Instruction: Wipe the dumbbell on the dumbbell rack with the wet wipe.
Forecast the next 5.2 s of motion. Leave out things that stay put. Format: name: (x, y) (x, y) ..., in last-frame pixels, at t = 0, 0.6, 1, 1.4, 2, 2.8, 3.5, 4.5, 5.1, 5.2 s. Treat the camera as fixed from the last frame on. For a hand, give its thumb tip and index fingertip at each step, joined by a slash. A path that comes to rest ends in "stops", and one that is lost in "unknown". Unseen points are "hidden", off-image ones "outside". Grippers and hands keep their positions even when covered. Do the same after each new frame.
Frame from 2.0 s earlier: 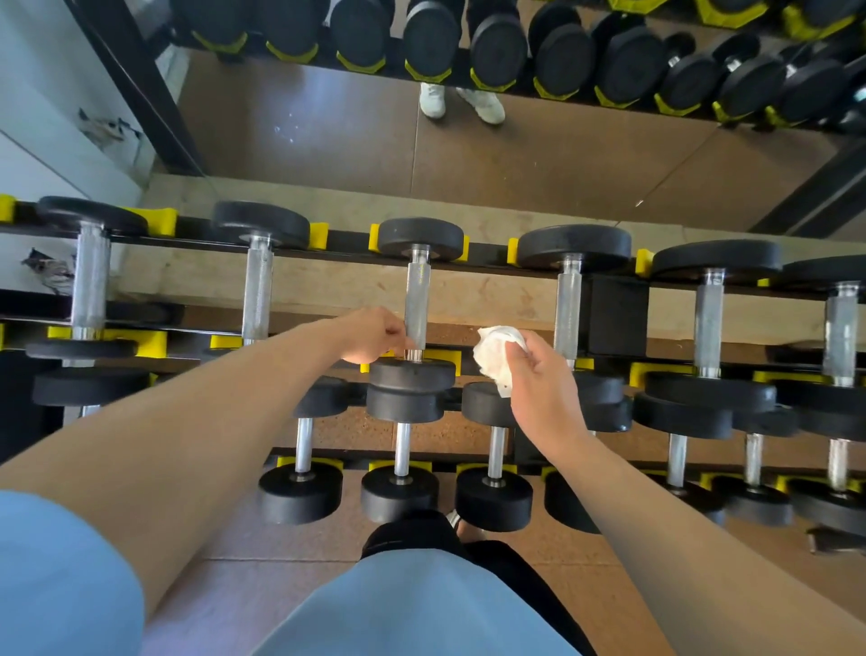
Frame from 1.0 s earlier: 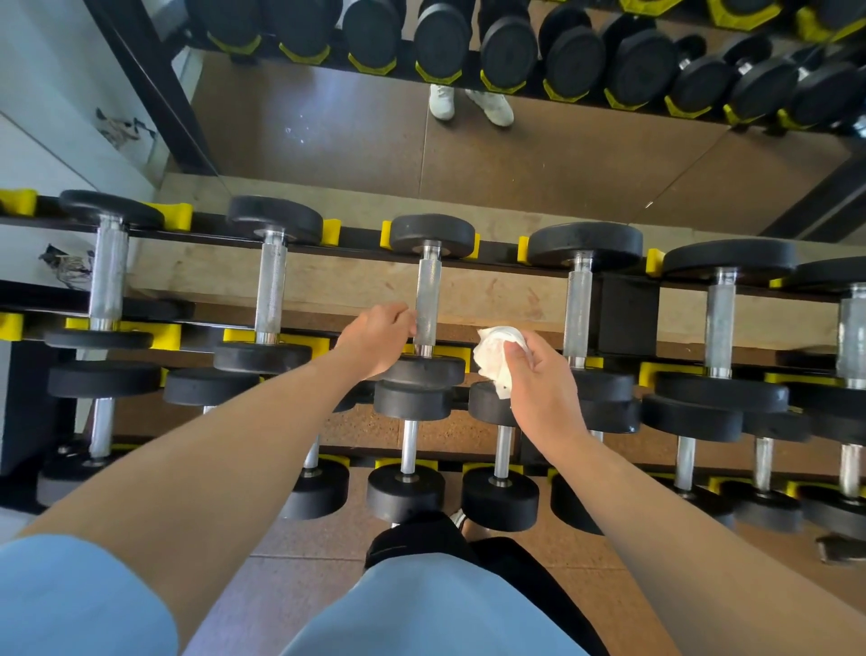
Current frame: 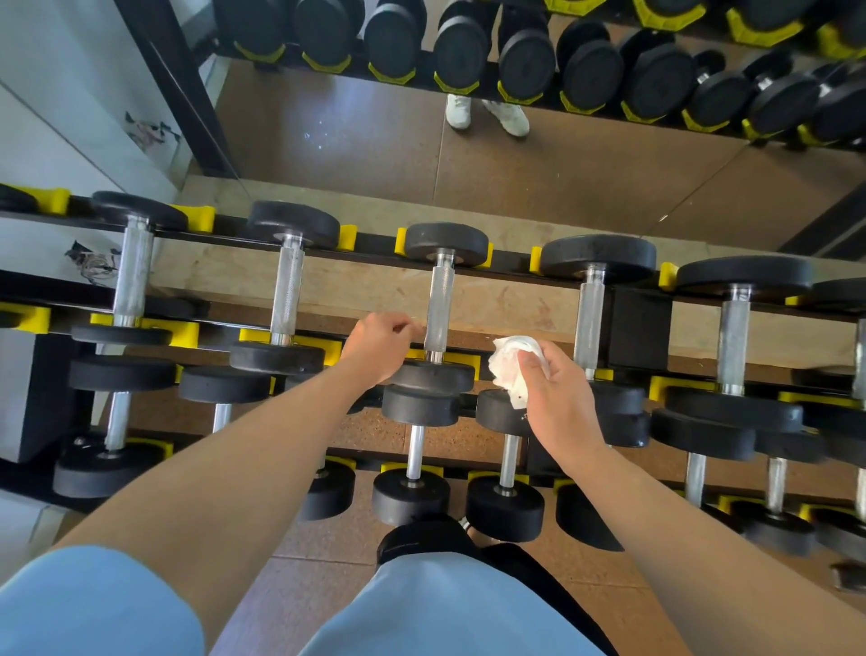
white wet wipe: (514, 367) (545, 380) (570, 392) (629, 393) (724, 422) (683, 437) (638, 390) (593, 273) (597, 296) (566, 300)
left hand: (416, 322)/(423, 330) (438, 307)/(429, 326) (434, 332)/(446, 352) (551, 390)/(546, 409) (684, 437)/(682, 429) (682, 402)/(684, 401) (619, 388)/(619, 394) (501, 366)/(523, 373) (494, 356)/(507, 356) (497, 360)/(512, 361)
right hand: (526, 350)/(522, 337) (557, 366)/(550, 353) (557, 377)/(586, 359) (647, 372)/(630, 372) (754, 412)/(736, 409) (682, 419)/(660, 416) (668, 358)/(629, 349) (616, 293)/(604, 276) (615, 292)/(595, 286) (602, 294)/(576, 286)

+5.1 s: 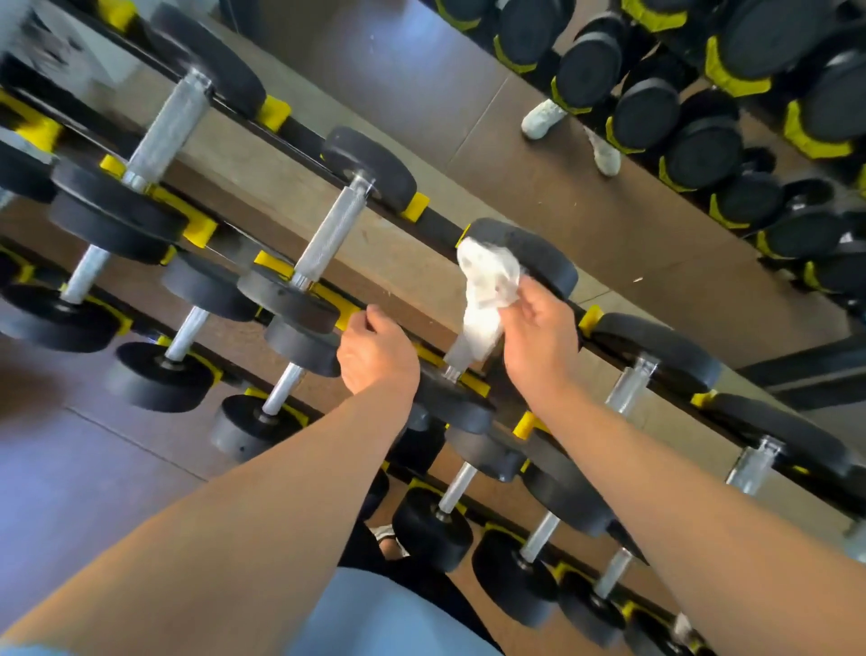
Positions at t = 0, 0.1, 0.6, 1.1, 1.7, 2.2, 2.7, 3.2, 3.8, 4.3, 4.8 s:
white wet wipe: (486, 288) (452, 277) (501, 322) (446, 360) (453, 337) (513, 290) (489, 292) (486, 291) (472, 385) (479, 348) (462, 308)
left hand: (361, 307)/(381, 317) (361, 313)/(381, 324) (378, 320)/(401, 340) (376, 321)/(399, 337) (374, 320)/(400, 336) (381, 321)/(403, 341) (386, 318)/(407, 343) (389, 318)/(407, 343) (392, 317)/(407, 342) (393, 317)/(409, 344) (392, 314)/(406, 334)
right hand: (504, 291)/(491, 277) (491, 288)/(470, 268) (521, 329)/(506, 318) (472, 358)/(466, 364) (467, 361)/(457, 367) (530, 318)/(522, 285) (519, 300)/(504, 295) (502, 267)/(515, 284) (478, 387)/(461, 379) (483, 358)/(479, 345) (473, 326)/(462, 320)

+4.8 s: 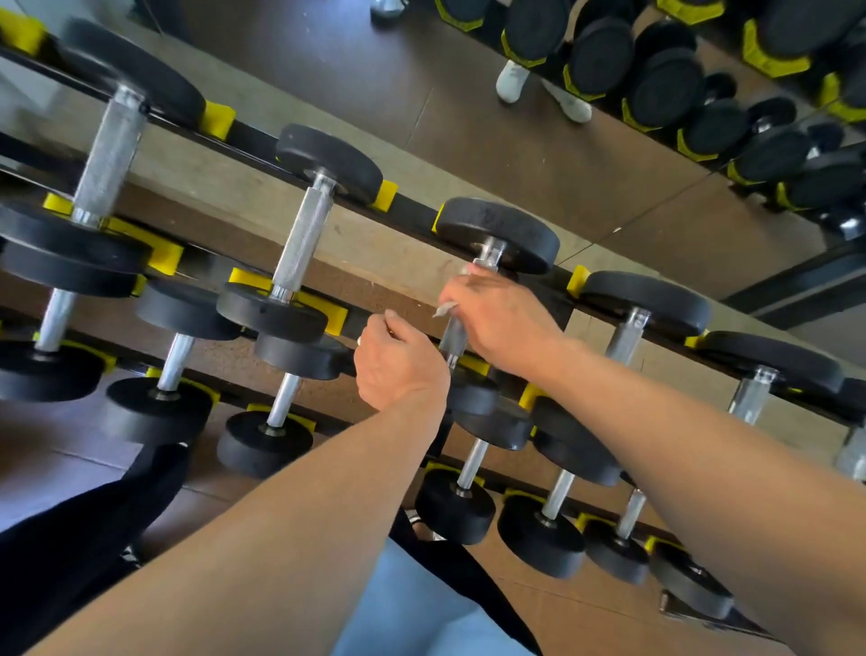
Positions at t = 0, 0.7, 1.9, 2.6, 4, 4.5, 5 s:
white wet wipe: (449, 293) (529, 375) (572, 409) (608, 438) (631, 351) (642, 370) (610, 415)
left hand: (380, 312)/(398, 329) (479, 319)/(445, 322) (448, 253)/(443, 280) (477, 308)/(442, 313) (533, 383)/(537, 382) (537, 366)/(539, 372) (537, 368)/(537, 370)
right hand: (464, 310)/(452, 306) (557, 370)/(550, 356) (602, 404)/(598, 386) (632, 431)/(642, 423) (647, 362)/(634, 341) (660, 362)/(638, 352) (611, 413)/(603, 421)

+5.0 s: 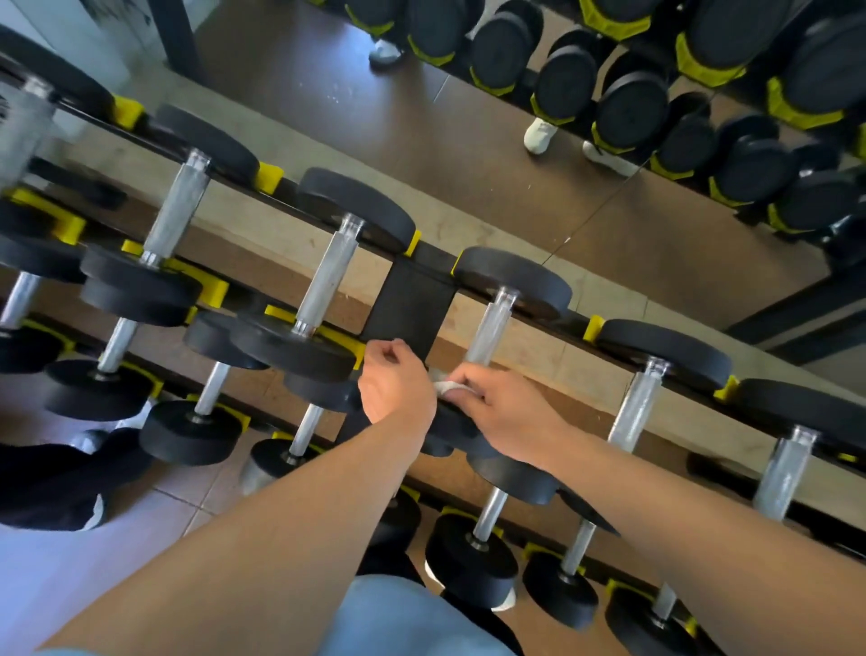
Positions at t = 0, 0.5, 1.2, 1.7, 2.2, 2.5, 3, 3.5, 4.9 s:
white wet wipe: (449, 388) (461, 340) (469, 323) (464, 315) (504, 380) (468, 338) (514, 359) (505, 335) (544, 413)
left hand: (390, 341)/(398, 346) (390, 339)/(400, 349) (394, 337)/(403, 347) (392, 335)/(404, 348) (394, 335)/(403, 347) (394, 334)/(404, 347) (394, 335)/(401, 345) (444, 328)/(436, 359) (452, 329)/(452, 348)
right hand: (448, 385)/(444, 395) (463, 365)/(459, 364) (492, 337)/(474, 310) (471, 329)/(463, 304) (511, 371)/(505, 365) (475, 342)/(466, 332) (508, 336)/(499, 328) (499, 328)/(487, 316) (555, 381)/(567, 372)

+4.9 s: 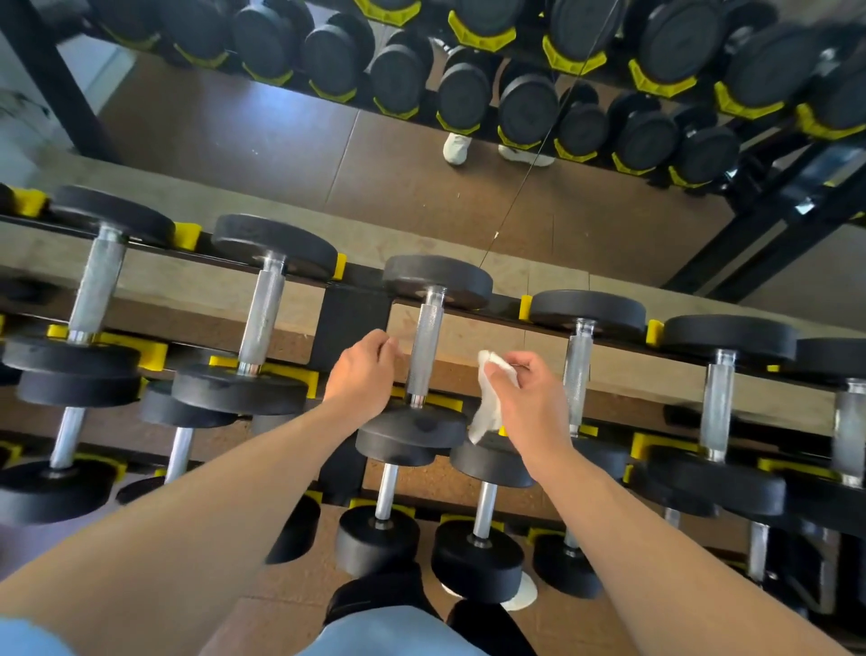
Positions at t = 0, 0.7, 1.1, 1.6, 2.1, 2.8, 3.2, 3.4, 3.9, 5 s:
white wet wipe: (490, 392) (488, 386) (498, 396) (504, 407) (489, 377) (473, 389) (464, 354) (444, 337) (434, 395) (615, 521)
left hand: (391, 337)/(396, 354) (437, 354)/(433, 341) (438, 354)/(439, 301) (442, 347)/(437, 348) (360, 343)/(357, 357) (412, 324)/(407, 344) (342, 353)/(353, 365) (350, 357)/(357, 369) (335, 364)/(340, 367) (505, 438)/(516, 476)
right hand: (492, 360)/(501, 350) (490, 357)/(495, 354) (503, 367)/(508, 364) (512, 375)/(513, 371) (501, 360)/(512, 348) (495, 370)/(505, 362) (484, 323)/(482, 306) (452, 320)/(457, 293) (438, 396)/(431, 402) (617, 484)/(600, 469)

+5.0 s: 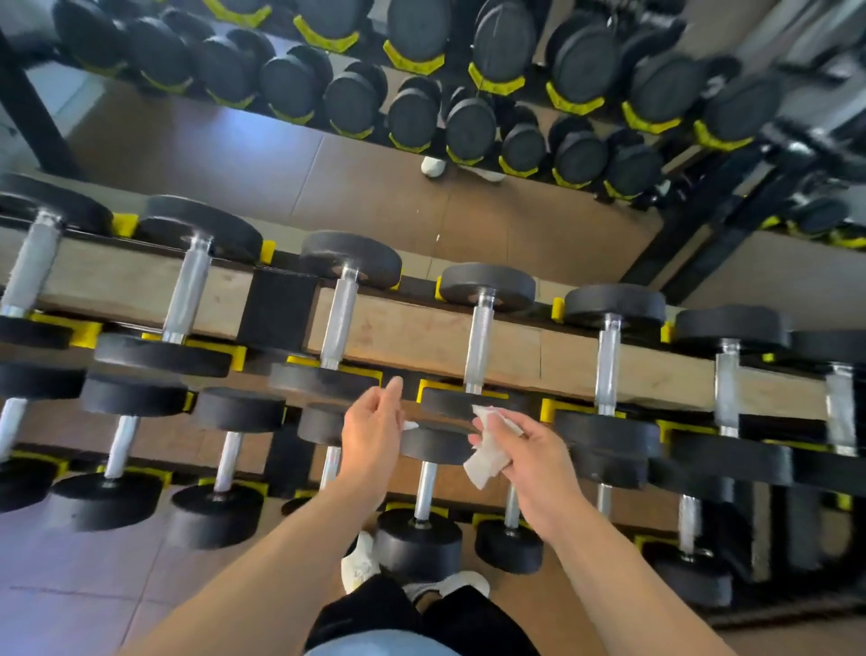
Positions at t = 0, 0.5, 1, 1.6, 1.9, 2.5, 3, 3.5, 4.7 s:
white wet wipe: (489, 449) (534, 423) (492, 306) (490, 341) (488, 359) (487, 325) (523, 373) hidden (494, 372)
left hand: (394, 382)/(404, 415) (427, 382)/(432, 377) (413, 354)/(423, 370) (403, 370)/(413, 376) (404, 368)/(414, 374) (406, 364)/(419, 371) (409, 361)/(419, 369) (412, 357)/(420, 366) (435, 344)/(444, 352)
right hand: (488, 416)/(480, 408) (540, 392)/(540, 389) (504, 309)/(489, 294) (477, 377)/(466, 383) (498, 351)/(479, 348) (502, 322)/(485, 316) (525, 361)/(516, 364) (482, 370)/(469, 361) (461, 355)/(456, 351)

